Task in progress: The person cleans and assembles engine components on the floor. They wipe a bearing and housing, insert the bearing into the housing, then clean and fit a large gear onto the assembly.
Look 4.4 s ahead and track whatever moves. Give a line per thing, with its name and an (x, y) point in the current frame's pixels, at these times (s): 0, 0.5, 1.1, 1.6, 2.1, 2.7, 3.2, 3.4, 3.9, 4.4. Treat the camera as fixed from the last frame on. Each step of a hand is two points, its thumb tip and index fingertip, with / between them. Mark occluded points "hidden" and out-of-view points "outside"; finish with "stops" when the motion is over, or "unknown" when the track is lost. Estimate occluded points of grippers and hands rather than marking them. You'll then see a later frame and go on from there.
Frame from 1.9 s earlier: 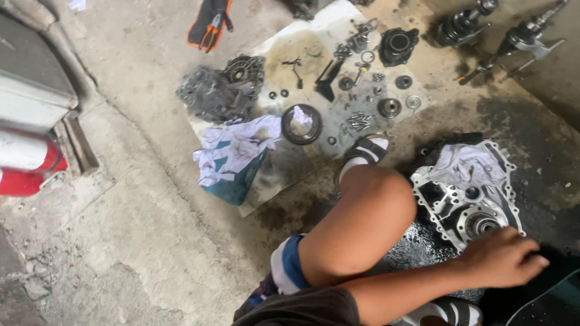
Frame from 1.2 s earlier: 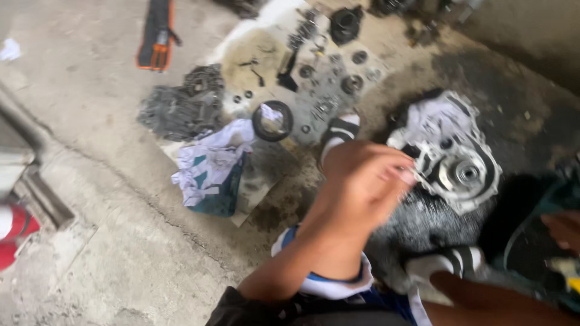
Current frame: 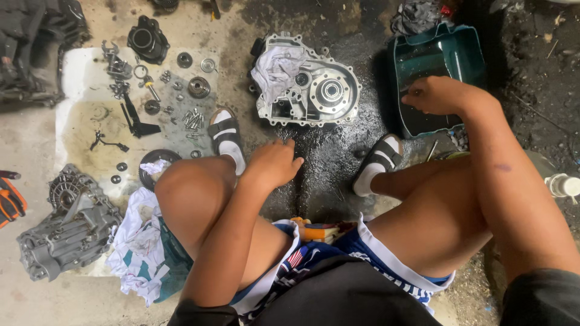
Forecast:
silver transmission housing: (305, 83) (305, 83) (305, 83) (305, 83) (305, 83) (305, 83) (305, 83) (305, 83) (305, 100) (326, 105)
round differential hub with bearing: (331, 91) (331, 91) (331, 91) (331, 91) (331, 91) (331, 91) (338, 108) (345, 114) (352, 115) (368, 118)
long screwdriver with dark handle: (431, 151) (431, 151) (431, 151) (431, 151) (431, 151) (431, 151) hidden hidden hidden (363, 158)
left hand: (300, 160)/(287, 146) (297, 159)/(284, 146) (319, 171)/(308, 157) (319, 172)/(308, 157) (321, 172)/(313, 154) (254, 140)/(242, 116) (297, 151)/(287, 160) (296, 153)/(289, 163) (288, 162)/(282, 169) (292, 162)/(287, 169)
right hand: (404, 103)/(410, 96) (398, 102)/(404, 95) (404, 100)/(413, 98) (403, 102)/(409, 98) (403, 101)/(412, 95) (392, 118)/(395, 106) (326, 98)/(329, 85) (333, 118)/(335, 110) (342, 116)/(351, 107) (368, 104)/(386, 116)

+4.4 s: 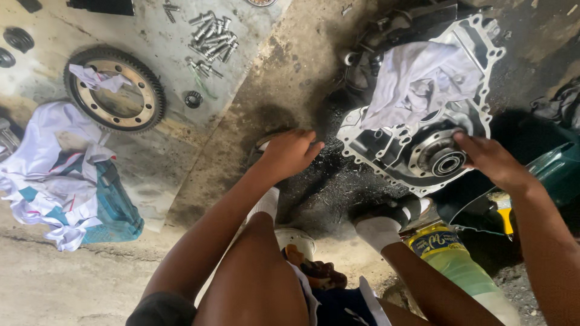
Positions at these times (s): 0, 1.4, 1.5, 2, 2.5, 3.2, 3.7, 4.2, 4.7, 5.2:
silver transmission housing: (417, 109) (447, 104) (451, 106) (417, 107) (411, 105) (415, 99) (417, 101) (421, 100) (413, 99) (425, 102)
round differential hub with bearing: (442, 158) (458, 160) (461, 162) (437, 152) (435, 143) stops
large stained white rag: (421, 81) (421, 81) (421, 81) (421, 81) (421, 81) (421, 81) (421, 81) (421, 81) (421, 81) (442, 74)
left hand: (322, 146)/(308, 144) (409, 145)/(380, 156) (412, 150)/(383, 160) (350, 126)/(343, 130) (345, 127)/(337, 131) (354, 119)/(344, 124) (352, 113)/(330, 99) (342, 111)/(323, 95) (331, 108)/(314, 97) (372, 109)/(387, 78)
right hand: (453, 135)/(449, 151) (430, 178)/(491, 142) (432, 178)/(491, 141) (406, 164)/(466, 132) (453, 124)/(504, 115) (470, 112)/(512, 108) (420, 125)/(462, 86) (442, 108)/(487, 90) (499, 114)/(525, 115) (500, 139)/(518, 124)

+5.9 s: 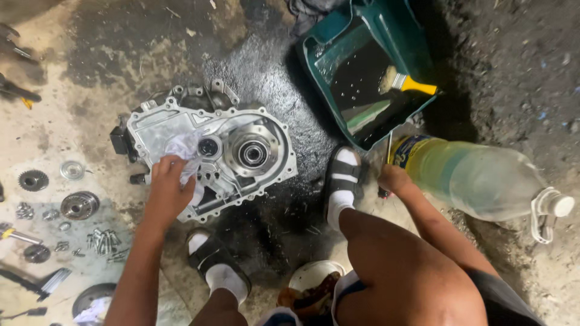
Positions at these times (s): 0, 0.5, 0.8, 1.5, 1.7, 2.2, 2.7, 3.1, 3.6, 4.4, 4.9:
round differential hub with bearing: (251, 152) (251, 152) (251, 152) (245, 147) (238, 144) stops
large stained white rag: (184, 158) (173, 158) (171, 167) (171, 167) (171, 168) (253, 142) (255, 137) (256, 140) (260, 135) (250, 133) (254, 132)
long screwdriver with dark handle: hidden (392, 196) (423, 155) (369, 119) (365, 135) (377, 140) (324, 143) (353, 150) (319, 143) (377, 89) (315, 149)
left hand: (198, 172)/(192, 152) (203, 179)/(192, 158) (253, 190)/(233, 156) (283, 136)/(254, 122) (270, 148)/(241, 131) (291, 153)/(255, 135) (287, 154)/(258, 133) (289, 155)/(259, 136) (281, 148)/(255, 131) (278, 134)/(243, 118) (274, 144)/(246, 130)
right hand: (381, 180)/(380, 187) (374, 199)/(381, 203) (392, 170)/(396, 164) (294, 119)/(307, 139) (303, 130)/(311, 151) (325, 129)/(329, 152) (271, 133)/(282, 147) (259, 127)/(266, 138) (253, 126)/(264, 140) (311, 85)/(326, 116) (256, 137)/(264, 151)

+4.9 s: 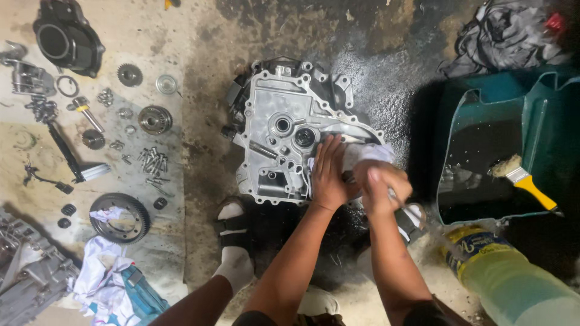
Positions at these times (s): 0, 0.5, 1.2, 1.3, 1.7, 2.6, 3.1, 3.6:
large stained white rag: (364, 158) (363, 154) (342, 170) (343, 183) (224, 181) (120, 243) (73, 271) (328, 252)
long screwdriver with dark handle: (394, 197) (385, 184) (567, 238) outside outside (418, 262) (413, 262) (408, 262)
left hand: (359, 169)/(343, 142) (359, 164)/(342, 142) (349, 175)/(354, 158) (339, 189)/(344, 171) (196, 209)/(194, 193) (169, 277)/(158, 268) (43, 318)/(31, 313) (314, 292)/(302, 270)
right hand: (367, 165)/(360, 178) (362, 156)/(361, 170) (505, 165)/(481, 194) (549, 201)/(514, 226) outside (399, 250)/(403, 258) outside (340, 261)/(310, 261)

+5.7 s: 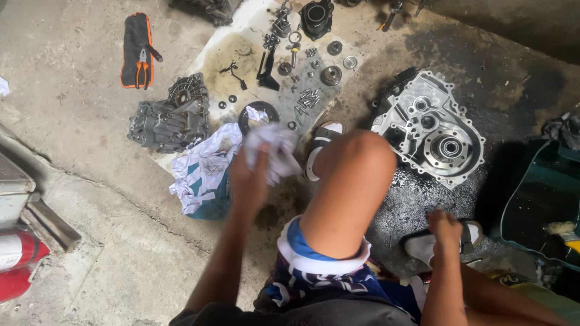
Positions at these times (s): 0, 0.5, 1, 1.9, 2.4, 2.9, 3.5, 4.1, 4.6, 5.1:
round differential hub with bearing: (449, 148) (449, 148) (449, 148) (446, 181) (454, 190) (455, 191) (454, 188) (451, 176) (450, 153) (450, 153)
large stained white rag: (273, 152) (248, 184) hidden hidden (251, 180) stops
large steel ring gear: (258, 119) (258, 119) (258, 119) (258, 119) (258, 119) (258, 119) (256, 118) (341, 61) (541, 72) (569, 140)
small white rag: (256, 114) (256, 114) (256, 114) (256, 114) (257, 125) (223, 145) stops
left hand: (277, 157)/(270, 140) (252, 169)/(237, 156) (288, 157)/(285, 149) (279, 152)/(277, 148) (257, 126)/(253, 119) (238, 156)/(224, 148) (269, 136)/(258, 137) (345, 88)/(344, 103) (517, 29)/(506, 73) (495, 56)/(513, 100)
right hand: (436, 199)/(431, 202) (406, 210)/(407, 211) (433, 172)/(456, 157) (440, 196)/(465, 183) (445, 193)/(480, 205) (448, 190)/(484, 199) (447, 186)/(482, 188) (457, 156)/(472, 169) outside/(559, 84) outside

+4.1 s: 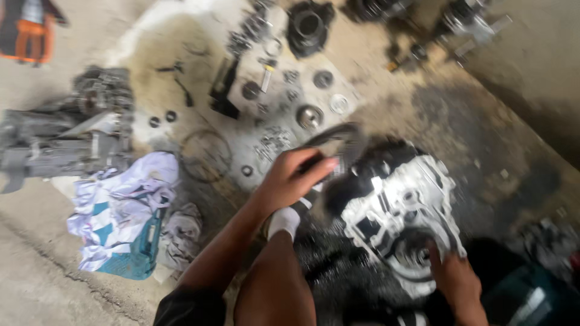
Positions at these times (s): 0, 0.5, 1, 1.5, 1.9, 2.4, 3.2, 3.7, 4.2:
round differential hub with bearing: (417, 251) (425, 238) stops
large steel ring gear: (328, 154) outside outside outside outside outside (476, 317) (438, 307) outside
small white rag: (152, 172) (152, 172) (152, 172) (152, 172) (152, 172) (152, 172) (152, 172) (145, 189) (157, 185)
left hand: (326, 166)/(321, 177) outside (571, 319)/outside outside outside outside (230, 180)/(229, 168) (167, 199)/(146, 171) (142, 192)/(146, 183)
right hand: (430, 235)/(439, 246) outside outside outside outside outside (485, 301)/(482, 309) (435, 290)/(444, 290) outside

